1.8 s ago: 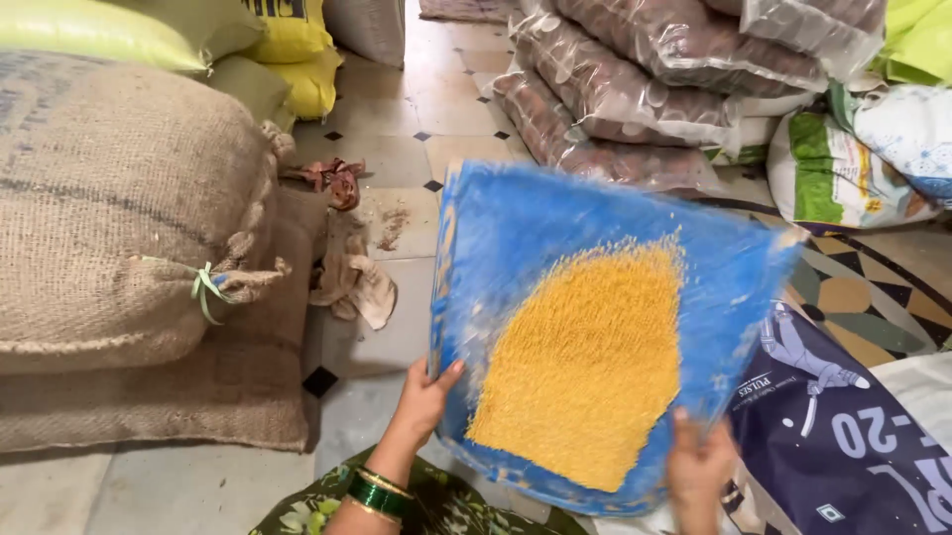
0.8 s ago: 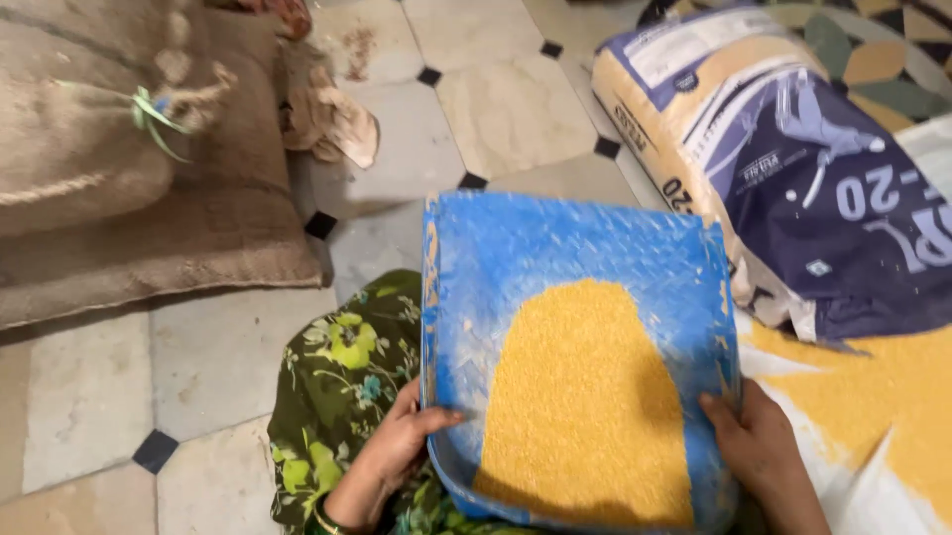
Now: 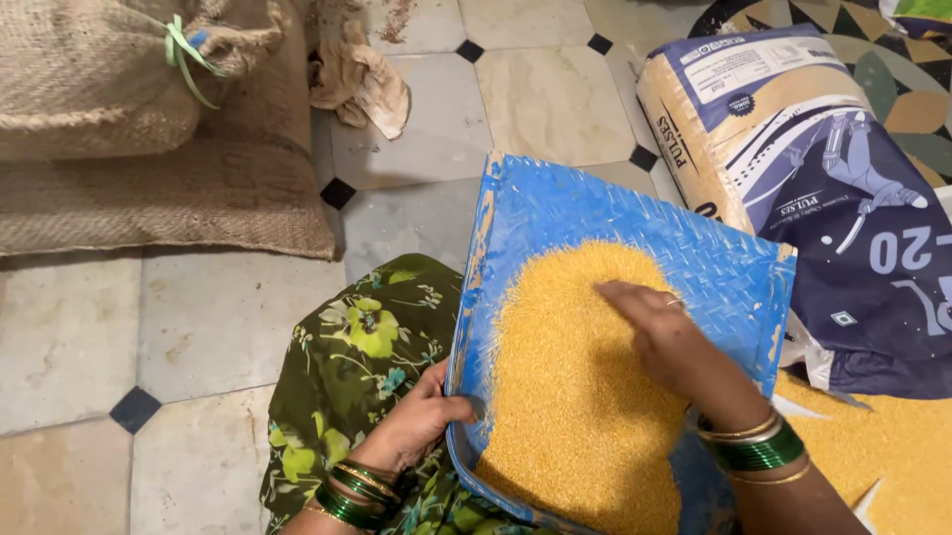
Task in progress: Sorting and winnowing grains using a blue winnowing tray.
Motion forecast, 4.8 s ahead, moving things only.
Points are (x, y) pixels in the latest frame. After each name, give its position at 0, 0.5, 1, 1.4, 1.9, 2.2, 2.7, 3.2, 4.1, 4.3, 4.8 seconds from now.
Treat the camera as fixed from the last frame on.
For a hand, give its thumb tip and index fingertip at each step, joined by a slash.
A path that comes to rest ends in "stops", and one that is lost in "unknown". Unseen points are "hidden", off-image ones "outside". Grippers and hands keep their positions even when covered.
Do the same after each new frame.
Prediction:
left hand: (471, 413)/(463, 366) (471, 417)/(469, 367) (472, 415)/(464, 366) (470, 408)/(465, 359) (471, 400)/(468, 349) (469, 407)/(485, 359) (474, 412)/(486, 361) (476, 408)/(486, 355) (467, 401)/(482, 354) (465, 398)/(479, 351) (476, 402)/(489, 354)
right hand: (648, 332)/(593, 297) (565, 448)/(513, 411) (646, 451)/(620, 421) (625, 382)/(567, 343) (648, 515)/(626, 510) (657, 354)/(597, 318) (549, 433)/(492, 412) (606, 486)/(580, 479) (636, 414)/(574, 392) (668, 335)/(633, 315) (593, 369)/(577, 355)

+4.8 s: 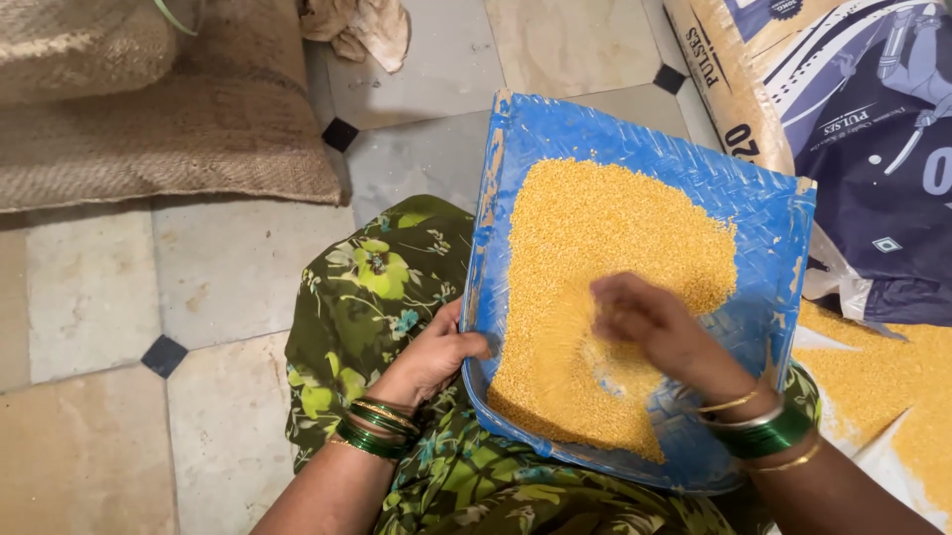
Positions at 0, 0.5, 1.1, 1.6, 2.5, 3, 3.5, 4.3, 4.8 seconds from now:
blue winnowing tray: (632, 297) (634, 290) (634, 286) (627, 287) (631, 309) (744, 221) (578, 221) (671, 147) (623, 177)
left hand: (487, 349)/(500, 301) (488, 348)/(504, 305) (488, 346)/(504, 304) (481, 345)/(499, 300) (461, 349)/(477, 303) (479, 258)/(463, 188) (469, 196)/(475, 216) (475, 183)/(472, 169) (484, 187)/(474, 191)
right hand: (609, 314)/(592, 300) (571, 417)/(511, 406) (628, 443)/(604, 448) (570, 403)/(544, 393) (762, 373)/(751, 363) (911, 344)/(891, 316) (683, 265)/(680, 267) (753, 255)/(749, 251) (730, 252)/(728, 248)

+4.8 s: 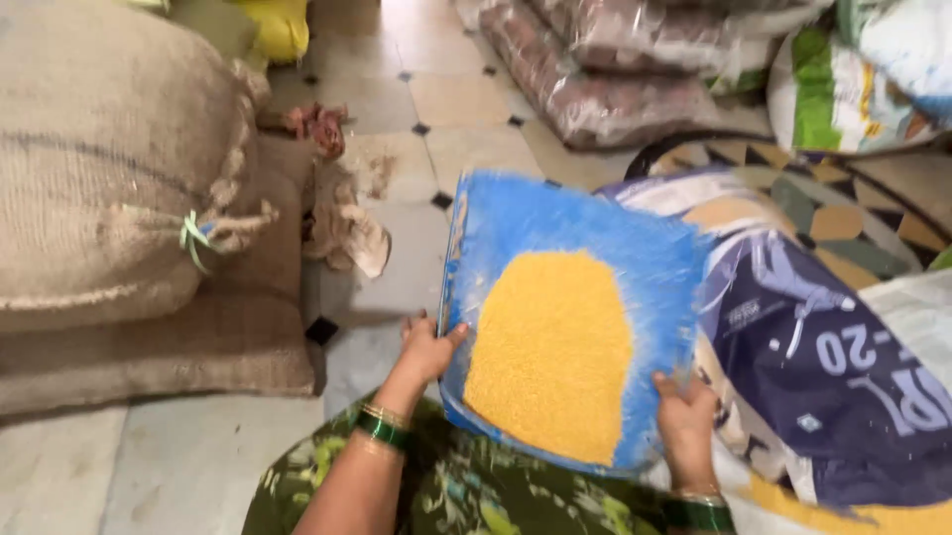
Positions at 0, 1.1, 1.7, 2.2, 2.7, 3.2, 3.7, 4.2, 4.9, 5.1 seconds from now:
blue winnowing tray: (570, 322) (546, 346) (554, 318) (538, 353) (546, 337) (568, 310) (604, 288) (607, 267) (603, 280) (542, 338)
left hand: (464, 335)/(456, 339) (455, 349)/(440, 354) (457, 321)/(445, 327) (455, 352)/(442, 358) (456, 340)/(438, 343) (455, 339)/(455, 340) (459, 330)/(463, 325) (464, 310)/(458, 315) (458, 329)/(462, 328) (460, 342)/(442, 344)
right hand: (658, 375)/(657, 373) (628, 388)/(626, 389) (637, 362)/(639, 364) (617, 382)/(617, 389) (633, 373)/(635, 367) (647, 375)/(652, 372) (687, 380)/(689, 376) (676, 356)/(679, 359) (671, 380)/(675, 369) (627, 367)/(630, 365)

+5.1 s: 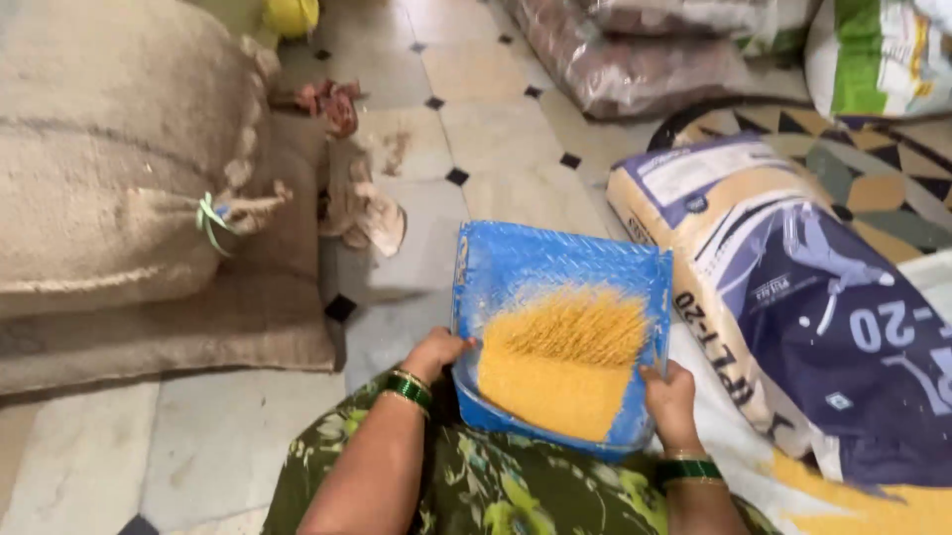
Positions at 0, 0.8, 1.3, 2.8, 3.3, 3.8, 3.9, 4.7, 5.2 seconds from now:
blue winnowing tray: (561, 337) (578, 331) (577, 324) (584, 311) (614, 287) (604, 358) (614, 397) (600, 417) (598, 428)
left hand: (478, 342)/(460, 344) (504, 332)/(498, 330) (478, 346)/(462, 326) (472, 335)/(469, 331) (474, 346)/(477, 338) (477, 388)/(480, 366) (471, 447)/(477, 407) (472, 499)/(458, 408) (468, 507)/(460, 412)
right hand: (649, 367)/(651, 365) (653, 389)/(652, 385) (670, 378)/(670, 391) (668, 376)/(680, 372) (701, 376)/(701, 373) (720, 428)/(722, 420) (750, 463)/(739, 452) outside (639, 437)/(590, 395)

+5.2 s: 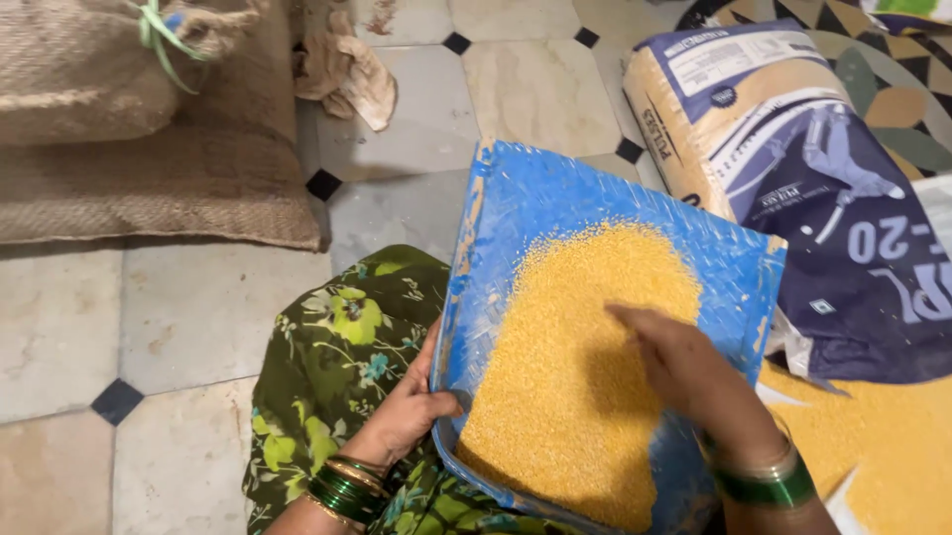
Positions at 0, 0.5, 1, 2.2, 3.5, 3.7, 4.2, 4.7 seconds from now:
right hand: (647, 354)/(599, 307) (573, 364)/(529, 327) (603, 487)/(567, 462) (560, 487)/(509, 467) (573, 351)/(519, 310) (659, 300)/(628, 266) (589, 366)/(557, 329) (615, 396)/(560, 348)

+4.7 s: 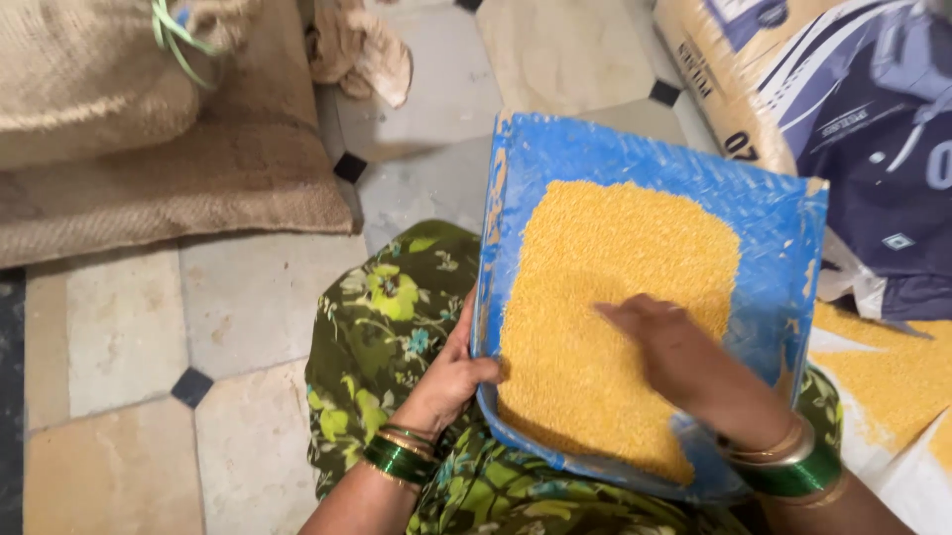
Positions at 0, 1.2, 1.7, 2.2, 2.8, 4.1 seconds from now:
blue winnowing tray: (646, 308) outside outside outside (884, 534) (936, 449)
left hand: (498, 376)/(486, 282) (667, 243)/(685, 204) unknown
right hand: (658, 363)/(597, 316) outside outside outside outside (860, 248)/(879, 242)

